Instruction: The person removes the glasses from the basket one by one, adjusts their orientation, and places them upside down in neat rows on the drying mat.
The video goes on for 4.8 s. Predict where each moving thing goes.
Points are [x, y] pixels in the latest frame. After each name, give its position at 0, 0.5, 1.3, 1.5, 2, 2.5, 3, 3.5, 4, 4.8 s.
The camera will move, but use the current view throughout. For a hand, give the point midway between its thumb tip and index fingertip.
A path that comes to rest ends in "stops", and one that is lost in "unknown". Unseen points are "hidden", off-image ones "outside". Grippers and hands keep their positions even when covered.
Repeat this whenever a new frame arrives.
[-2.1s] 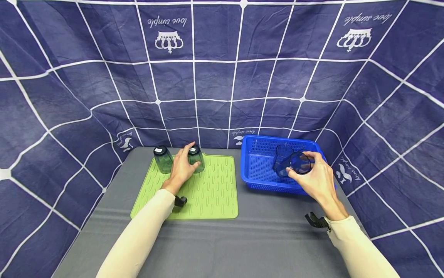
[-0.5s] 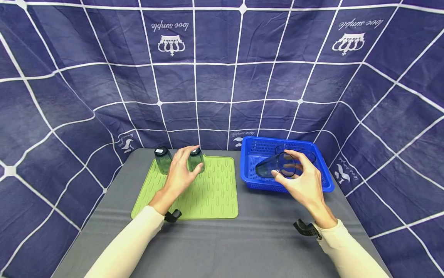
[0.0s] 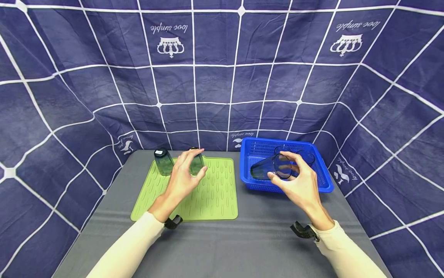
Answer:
smoky blue drinking glass: [271, 168] [264, 169] [256, 171] [253, 172] [247, 174] [241, 174] [239, 174] [236, 175] stops
left hand: [201, 160] [204, 162] [211, 165] [213, 167] [218, 169] [221, 171] [225, 172] [230, 174] stops
right hand: [273, 164] [268, 166] [263, 170] [262, 171] [257, 173] [253, 173] [252, 173] [251, 174] stops

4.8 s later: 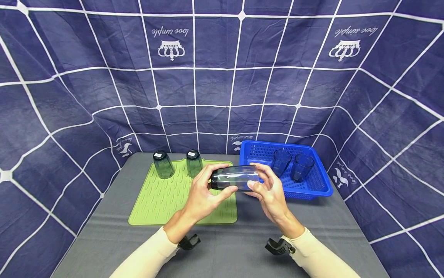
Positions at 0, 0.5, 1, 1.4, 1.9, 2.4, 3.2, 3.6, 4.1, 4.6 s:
smoky blue drinking glass: [234, 178] [231, 178] [226, 175] [224, 172] [220, 171] [217, 169] [213, 166] stops
left hand: [230, 179] [226, 179] [220, 175] [217, 173] [214, 171] [208, 169] [206, 164] [207, 162] [209, 161] [212, 161]
right hand: [249, 176] [245, 175] [246, 176] [248, 174] [255, 172] [261, 171] [269, 168] [274, 166] [278, 164] [282, 161]

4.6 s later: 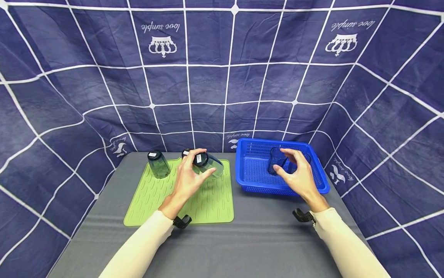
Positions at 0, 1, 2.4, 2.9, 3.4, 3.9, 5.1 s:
smoky blue drinking glass: [209, 164] [213, 164] [217, 162] stops
left hand: [207, 161] [212, 159] [217, 154] [219, 154] stops

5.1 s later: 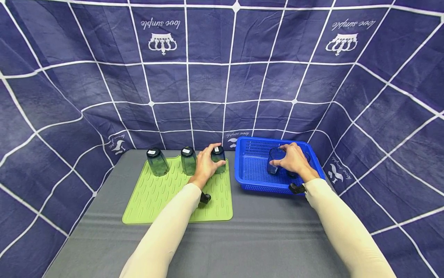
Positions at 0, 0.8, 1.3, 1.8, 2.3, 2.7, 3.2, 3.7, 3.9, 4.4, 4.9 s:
smoky blue drinking glass: [276, 160] [276, 160] [276, 158] [274, 156] [273, 155] [271, 156] [271, 157] [269, 159] [267, 159] [265, 159] [262, 160]
right hand: [275, 155] [275, 156] [274, 154] [273, 151] [272, 150] [270, 150] [269, 152] [267, 155] [267, 155] [265, 155] [263, 156]

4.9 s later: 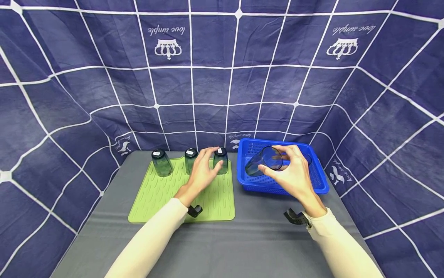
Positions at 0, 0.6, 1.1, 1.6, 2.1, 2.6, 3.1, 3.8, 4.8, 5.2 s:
smoky blue drinking glass: [264, 161] [255, 163] [249, 165] [242, 167] [239, 170] [237, 174] [233, 179] [232, 179] [226, 177] [219, 177]
left hand: [217, 155] [214, 159] [213, 162] [211, 164] [215, 168] [221, 172] [228, 177] [227, 180] [222, 179] [216, 178]
right hand: [265, 158] [259, 161] [259, 164] [257, 166] [255, 164] [251, 168] [247, 173] [246, 174] [245, 171] [249, 169]

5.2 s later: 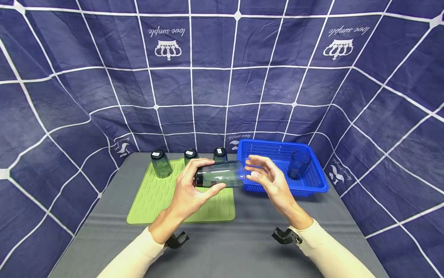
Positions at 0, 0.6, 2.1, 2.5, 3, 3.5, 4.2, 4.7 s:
smoky blue drinking glass: [219, 175] [208, 172] [184, 166] [178, 167] [171, 167] [166, 170] [161, 173] [156, 176]
left hand: [216, 175] [203, 172] [177, 166] [167, 165] [161, 166] [159, 166] [155, 169] [151, 171]
right hand: [249, 166] [262, 160] [292, 148] [296, 146] [300, 146] stops

